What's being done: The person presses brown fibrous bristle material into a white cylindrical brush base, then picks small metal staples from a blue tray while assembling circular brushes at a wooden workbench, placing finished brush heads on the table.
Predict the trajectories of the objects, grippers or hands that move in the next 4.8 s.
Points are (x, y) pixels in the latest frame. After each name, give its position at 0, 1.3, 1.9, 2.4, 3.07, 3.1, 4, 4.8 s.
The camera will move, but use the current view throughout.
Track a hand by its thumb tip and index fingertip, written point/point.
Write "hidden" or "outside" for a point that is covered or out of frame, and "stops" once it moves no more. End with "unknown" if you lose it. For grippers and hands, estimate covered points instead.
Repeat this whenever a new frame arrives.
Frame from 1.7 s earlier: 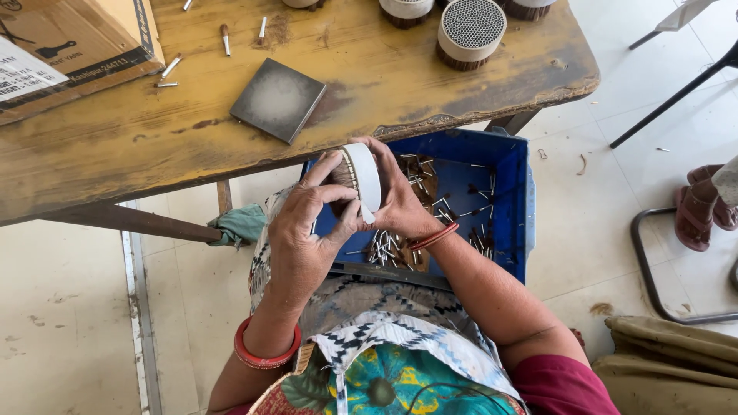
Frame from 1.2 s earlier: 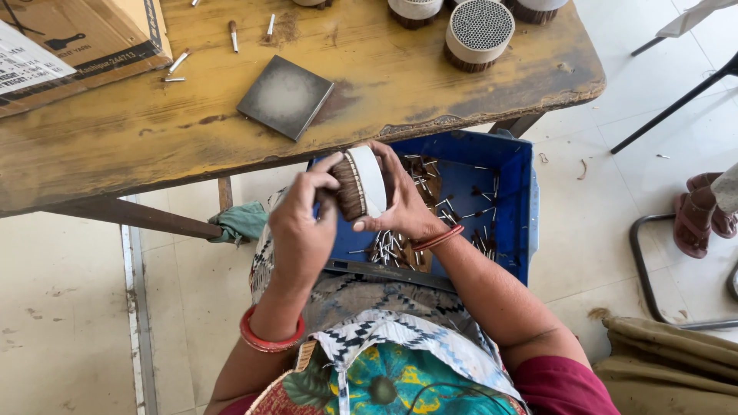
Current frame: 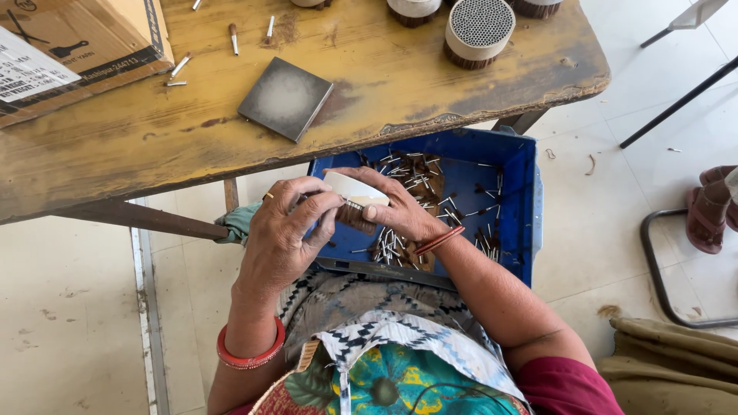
round brush head with white band and brown bristles: (354, 202) (378, 226) (344, 193) (344, 198) (348, 196) (348, 196) (350, 197) (342, 201)
small white paper scrap: hidden (360, 169) (92, 140) stops
left hand: (335, 214)/(335, 198) (356, 222)/(345, 159) (375, 232)/(317, 148) (371, 228)/(317, 154) (372, 226)/(321, 156) (372, 225)/(322, 156) (377, 229)/(327, 156) (360, 236)/(336, 171)
right hand: (368, 213)/(336, 172) (387, 173)/(365, 202) (365, 217)/(349, 155) (362, 222)/(344, 159) (361, 220)/(345, 160) (361, 219)/(346, 160) (361, 217)/(350, 166) (368, 199)/(356, 162)

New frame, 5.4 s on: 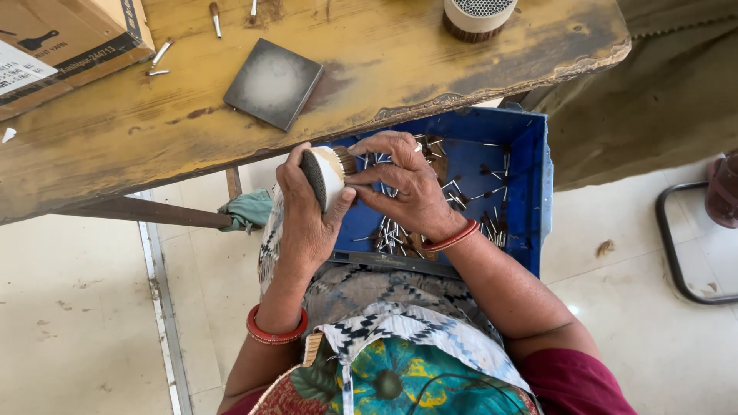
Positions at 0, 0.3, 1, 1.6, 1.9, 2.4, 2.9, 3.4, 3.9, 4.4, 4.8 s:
round brush head with white band and brown bristles: (327, 175) (330, 177) (363, 190) (325, 170) (370, 142) outside outside stops
round brush head with white band and brown bristles: hidden hidden outside outside outside outside outside outside (280, 58) (300, 83) (295, 77)
left hand: (359, 193)/(302, 142) (360, 191)/(304, 142) (340, 208)/(355, 148) (269, 161)/(313, 120) (363, 144)/(362, 84) (561, 22)/outside outside (405, 20)/outside (309, 87)/(252, 18) (329, 106)/(283, 39) (322, 98)/(276, 26)
right hand: (355, 196)/(355, 181) (355, 190)/(356, 178) (470, 102)/(461, 103) (412, 121)/(395, 115) (391, 133)/(368, 124) (369, 185)/(359, 169) (373, 193)/(365, 182) (367, 189)/(361, 182) (396, 170)/(397, 131) (417, 145)/(434, 98) (419, 146)/(435, 99)

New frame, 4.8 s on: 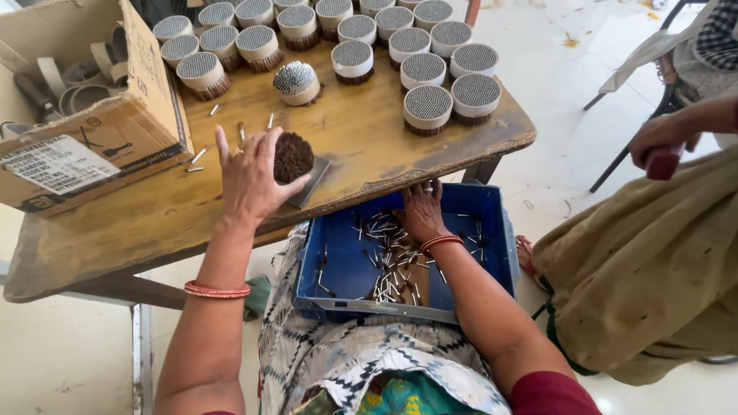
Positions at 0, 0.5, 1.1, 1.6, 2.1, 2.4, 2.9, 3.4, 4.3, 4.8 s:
round brush head with white band and brown bristles: (289, 159) (283, 163) (284, 163) (281, 161) (279, 162) (269, 144) (273, 149) (251, 137) (278, 158) (277, 160)
left hand: (311, 173)/(276, 126) (302, 175)/(243, 130) (308, 182)/(274, 131) (299, 172)/(247, 133) (299, 170)/(261, 128) (294, 157)/(255, 128) (301, 171)/(257, 117) (293, 155)/(244, 119) (304, 165)/(250, 132) (304, 170)/(250, 132)
right hand: (394, 209)/(402, 172) (392, 207)/(401, 172) (393, 208)/(399, 172) (391, 207)/(400, 171) (387, 209)/(397, 172) (388, 207)/(397, 170) (388, 208)/(396, 171) (390, 210)/(398, 174) (362, 213)/(364, 179) (366, 204)/(361, 182)

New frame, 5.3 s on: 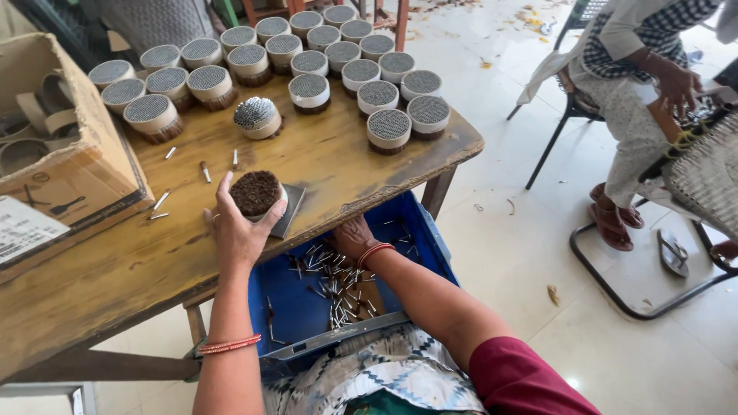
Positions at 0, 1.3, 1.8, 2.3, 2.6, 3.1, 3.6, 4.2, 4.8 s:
round brush head with white band and brown bristles: (257, 196) (256, 197) (255, 191) (252, 192) (200, 160) (246, 182) (253, 172) (241, 186) (207, 171)
left hand: (286, 204)/(227, 173) (282, 209)/(237, 181) (285, 207)/(241, 161) (278, 202)/(230, 175) (266, 187)/(192, 145) (270, 196)/(225, 170) (286, 189)/(234, 141) (262, 190)/(214, 169) (254, 187)/(184, 158)
right hand: (327, 236)/(324, 210) (308, 228)/(303, 215) (305, 229)/(300, 215) (308, 229)/(301, 217) (306, 225)/(300, 214) (305, 225)/(300, 213) (304, 228)/(299, 216) (309, 230)/(303, 218) (315, 231)/(309, 215)

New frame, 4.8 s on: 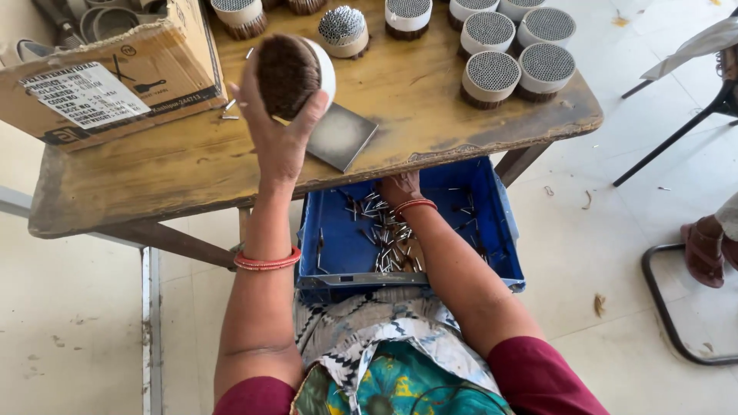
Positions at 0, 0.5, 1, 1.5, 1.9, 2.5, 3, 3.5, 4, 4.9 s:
round brush head with white band and brown bristles: (294, 77) (324, 120) (325, 98) (328, 124) (333, 112) (334, 96) (334, 129) (326, 125) (326, 105) (333, 117)
left hand: (337, 107)/(274, 57) (346, 125)/(304, 87) (362, 124)/(307, 54) (353, 149)/(303, 92) (352, 130)/(318, 90) (371, 140)/(329, 73) (357, 149)/(305, 96) (348, 133)/(305, 95) (360, 143)/(315, 82) (335, 120)/(294, 82)

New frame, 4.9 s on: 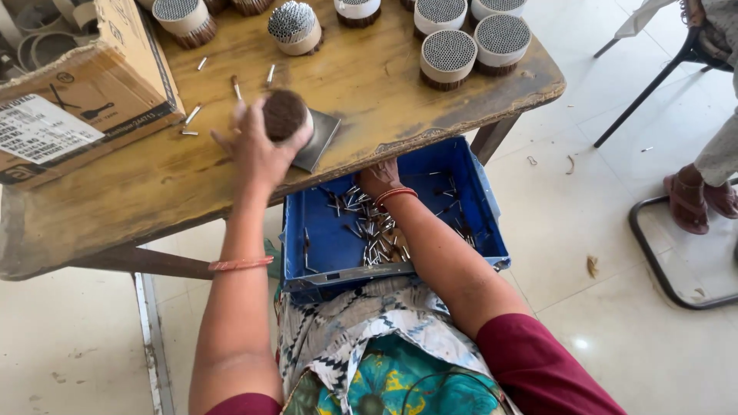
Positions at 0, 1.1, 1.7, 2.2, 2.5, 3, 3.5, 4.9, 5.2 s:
round brush head with white band and brown bristles: (287, 118) (291, 135) (278, 124) (269, 98) (291, 133) (278, 118) (291, 127) (290, 143) (299, 149)
left hand: (288, 121)/(243, 87) (316, 156)/(260, 110) (307, 142)/(254, 109) (306, 128)/(260, 86) (317, 150)/(262, 109) (300, 126)/(251, 90) (322, 149)/(279, 104) (318, 158)/(264, 118) (324, 164)/(282, 121)

